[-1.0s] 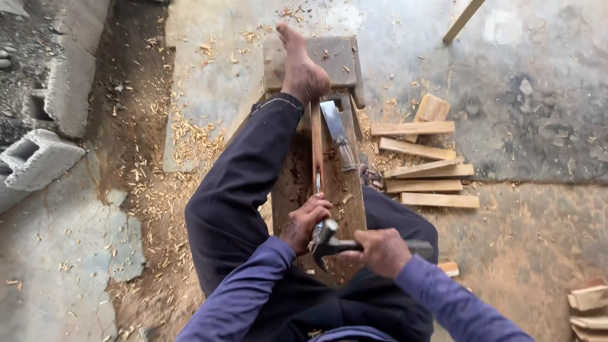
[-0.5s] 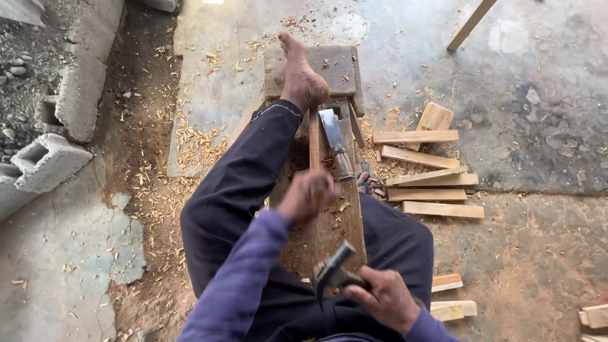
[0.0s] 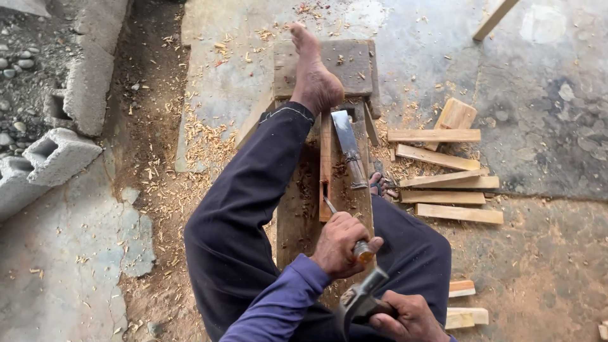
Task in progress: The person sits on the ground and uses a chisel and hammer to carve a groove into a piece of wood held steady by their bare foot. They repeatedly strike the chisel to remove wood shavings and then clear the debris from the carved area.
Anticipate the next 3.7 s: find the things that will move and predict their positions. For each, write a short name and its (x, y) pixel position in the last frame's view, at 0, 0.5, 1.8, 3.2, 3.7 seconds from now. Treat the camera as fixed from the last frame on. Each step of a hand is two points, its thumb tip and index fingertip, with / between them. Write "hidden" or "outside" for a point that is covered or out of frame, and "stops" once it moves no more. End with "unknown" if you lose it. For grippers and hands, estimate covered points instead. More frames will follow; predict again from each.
claw hammer: (371, 302) (405, 274) (416, 252) (375, 323) (346, 274)
narrow chisel with amber handle: (350, 234) (363, 226) (361, 213) (333, 229) (326, 226)
left hand: (295, 24)/(296, 43) (295, 24)/(291, 42) (290, 28)/(289, 38) (316, 37)/(297, 31) (338, 66)/(284, 20)
right hand: (376, 317)/(389, 316) (412, 292)/(404, 289) (416, 257)/(417, 255) (357, 324)/(375, 308) (349, 289)/(369, 283)

